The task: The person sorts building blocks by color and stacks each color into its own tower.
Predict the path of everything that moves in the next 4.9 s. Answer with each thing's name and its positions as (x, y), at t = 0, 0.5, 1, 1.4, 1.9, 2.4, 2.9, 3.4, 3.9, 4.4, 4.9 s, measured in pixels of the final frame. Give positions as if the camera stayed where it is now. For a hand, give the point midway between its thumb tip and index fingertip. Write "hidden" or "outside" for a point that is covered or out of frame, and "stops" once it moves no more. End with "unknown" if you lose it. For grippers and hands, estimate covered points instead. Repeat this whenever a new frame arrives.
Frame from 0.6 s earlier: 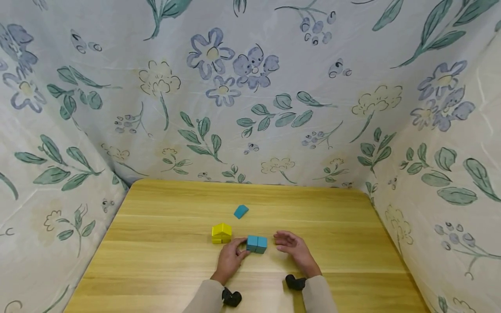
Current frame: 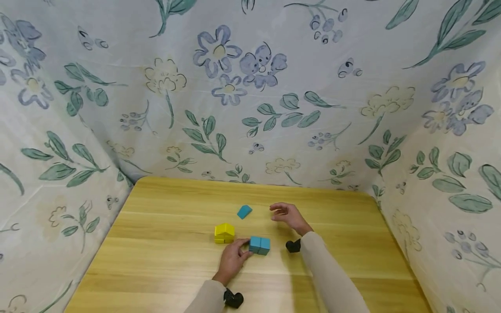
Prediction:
blue triangular block: (244, 211) (244, 211) (244, 211) (244, 213) (244, 213) (247, 209) (252, 208) (260, 215) (263, 226) (261, 239) (261, 241)
right hand: (275, 214) (253, 207) (246, 212) (248, 213) (250, 213) (252, 210) (258, 209) (265, 217) (268, 227) (267, 239) (267, 242)

